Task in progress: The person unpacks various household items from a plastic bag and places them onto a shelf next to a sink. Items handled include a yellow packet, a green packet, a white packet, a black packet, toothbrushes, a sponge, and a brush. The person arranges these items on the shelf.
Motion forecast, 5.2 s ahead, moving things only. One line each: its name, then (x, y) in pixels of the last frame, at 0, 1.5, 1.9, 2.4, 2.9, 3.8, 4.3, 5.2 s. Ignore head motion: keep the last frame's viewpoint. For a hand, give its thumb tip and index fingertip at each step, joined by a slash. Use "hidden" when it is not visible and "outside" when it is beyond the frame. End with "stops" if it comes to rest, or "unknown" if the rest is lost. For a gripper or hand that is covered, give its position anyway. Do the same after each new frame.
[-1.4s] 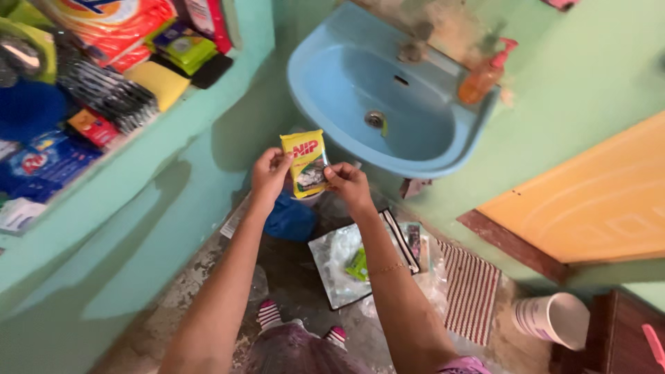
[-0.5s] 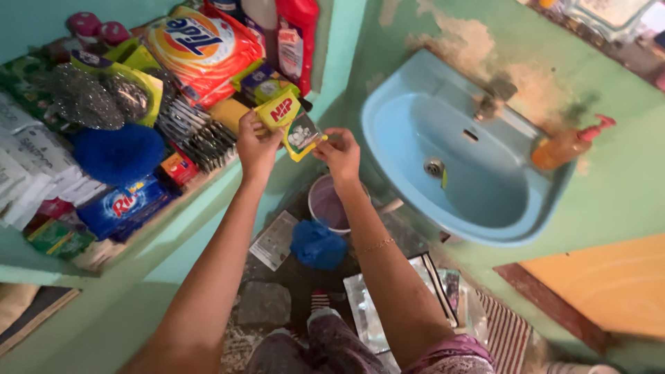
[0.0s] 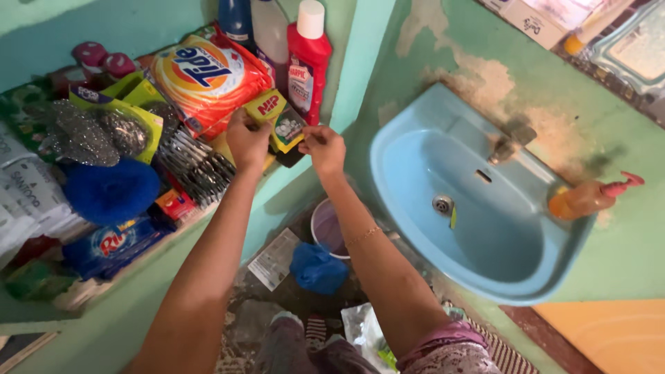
yellow Nip packet: (276, 118) (271, 111) (274, 119) (277, 176) stops
left hand: (269, 121)/(257, 112) (276, 124)/(268, 102) (285, 127)/(268, 106) (311, 157)/(288, 134) (346, 215)/(334, 193) (400, 337)/(396, 318) outside/(371, 367) (344, 317)/(341, 302)
right hand: (308, 134)/(305, 130) (284, 152)/(278, 108) (290, 153)/(297, 109) (323, 188)/(335, 149) (357, 242)/(369, 211) (402, 369)/(414, 348) outside outside/(393, 369)

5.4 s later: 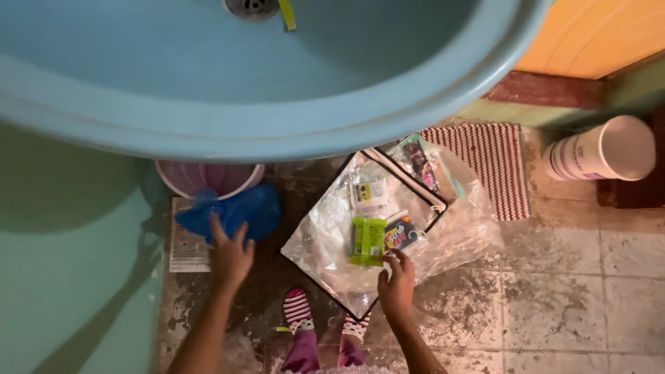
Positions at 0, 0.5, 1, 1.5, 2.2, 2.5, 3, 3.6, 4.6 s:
blue plastic bag: (231, 215) (233, 226) (194, 329) hidden hidden hidden hidden hidden hidden
green packet: (367, 241) (367, 241) (367, 241) (367, 241) (384, 242) (388, 242) (408, 256) outside hidden
left hand: (252, 240)/(243, 222) (236, 250)/(216, 245) (231, 304)/(217, 286) (258, 310)/(253, 301) (374, 247)/(368, 229) (377, 241)/(366, 227) (398, 241)/(394, 236) (240, 341)/(264, 313) unknown
right hand: (386, 272)/(383, 257) (386, 274)/(383, 262) (381, 277)/(378, 265) (378, 263)/(387, 256) (386, 251)/(397, 245) (391, 249)/(402, 243) (442, 255)/(421, 247) (344, 341)/(310, 312) unknown

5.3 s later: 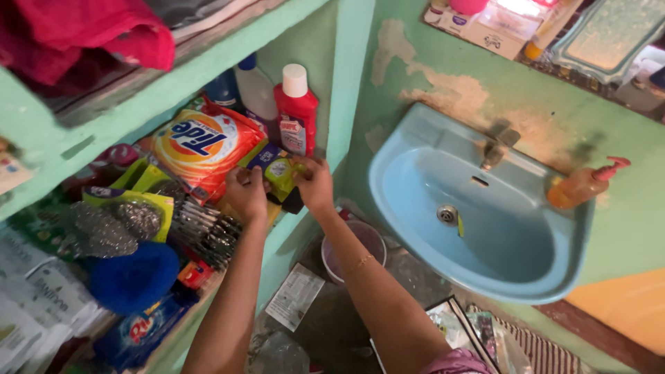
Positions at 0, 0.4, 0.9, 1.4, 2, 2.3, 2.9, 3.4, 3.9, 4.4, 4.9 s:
left hand: (257, 168)/(247, 169) (253, 163)/(247, 167) (254, 164)/(247, 167) (278, 165)/(251, 163) (271, 165)/(246, 173) (269, 166)/(245, 176) (238, 169)/(209, 180) (227, 183)/(194, 189) (357, 269)/(331, 265) (416, 330)/(410, 316) (432, 362)/(436, 355)
right hand: (295, 174)/(295, 160) (292, 173)/(290, 155) (296, 171)/(293, 150) (299, 172)/(308, 170) (298, 173)/(301, 164) (298, 175)/(302, 166) (313, 173)/(325, 167) (351, 209)/(349, 206) (420, 305)/(416, 303) outside/(429, 372) outside

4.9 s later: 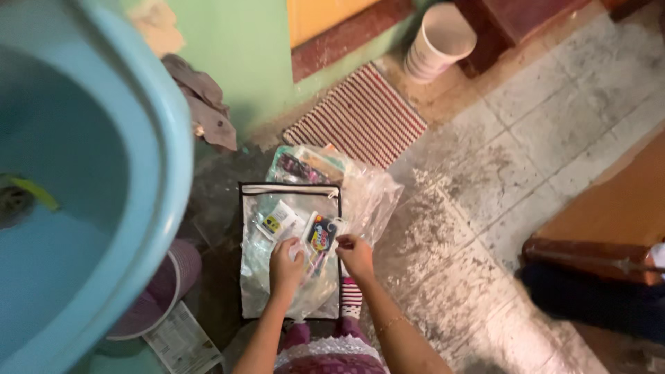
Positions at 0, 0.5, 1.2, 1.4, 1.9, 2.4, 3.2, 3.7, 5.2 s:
black Scrub Easy packet: (321, 235) (329, 231) (328, 231) (328, 229) (338, 214) (329, 219) (327, 226) (332, 236) outside
white packet with yellow label: (276, 221) (276, 221) (276, 221) (276, 221) (294, 216) (297, 224) hidden hidden hidden
left hand: (299, 251)/(295, 239) (318, 241)/(311, 222) (320, 243)/(312, 223) (319, 241)/(312, 222) (303, 227)/(279, 206) (303, 235)/(282, 218) (310, 211)/(309, 209) (316, 213)/(313, 212) outside
right hand: (338, 250)/(339, 239) (337, 245)/(340, 222) (332, 247)/(341, 220) (332, 244)/(342, 223) (348, 215)/(351, 210) (343, 222)/(343, 215) (346, 221)/(341, 222) (356, 218)/(351, 217) outside

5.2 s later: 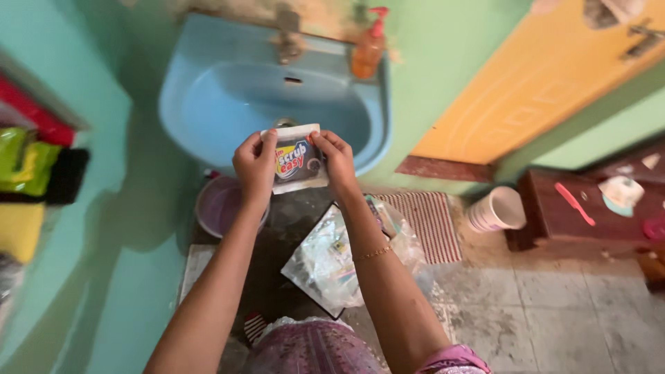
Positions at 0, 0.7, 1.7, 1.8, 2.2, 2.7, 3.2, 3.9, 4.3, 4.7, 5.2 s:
black Scrub Easy packet: (296, 158) (122, 178) (18, 155) (17, 154) outside outside outside outside hidden hidden hidden
left hand: (272, 131)/(274, 148) (83, 160)/(97, 168) outside outside outside outside outside (180, 85)/(173, 76) (382, 136)/(382, 127) (424, 194)/(424, 189) (392, 228)/(392, 225)
right hand: (317, 134)/(308, 139) (142, 140)/(139, 150) (59, 139)/(70, 133) (59, 137)/(74, 131) (35, 130)/(62, 120) (34, 182)/outside (22, 180)/outside (213, 103)/(215, 93) (393, 153)/(397, 148) (431, 207)/(436, 205) (400, 247)/(404, 244)

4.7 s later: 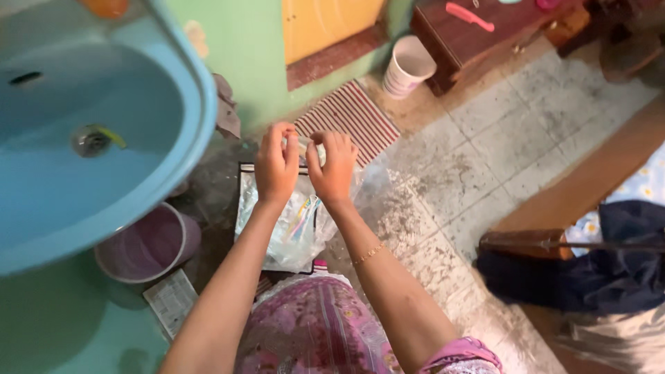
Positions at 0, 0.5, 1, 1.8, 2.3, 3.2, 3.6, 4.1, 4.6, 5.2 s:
white packet with yellow label: (285, 209) (285, 209) (285, 209) (302, 202) (293, 191) (287, 197) (292, 200) (315, 200) (313, 199) (308, 178)
bunch of colorful toothbrushes: (306, 213) (306, 213) (306, 213) (306, 213) (312, 211) (318, 197) (315, 208) (315, 216) (314, 214) (302, 199)
left hand: (293, 136)/(290, 129) (302, 170)/(300, 167) (296, 195)/(290, 188) (298, 201)/(290, 191) (285, 179)/(288, 176) (278, 184)/(281, 182) (282, 185)/(285, 184) (287, 180)/(288, 181) (297, 182)/(299, 183) (301, 159)/(301, 165)
right hand: (310, 145)/(313, 139) (321, 183)/(324, 177) (314, 201)/(317, 196) (309, 199)/(315, 189) (320, 198)/(328, 198) (322, 197)/(329, 190) (309, 187)/(313, 182) (326, 188)/(323, 190) (325, 186)/(322, 187) (322, 163)/(317, 168)

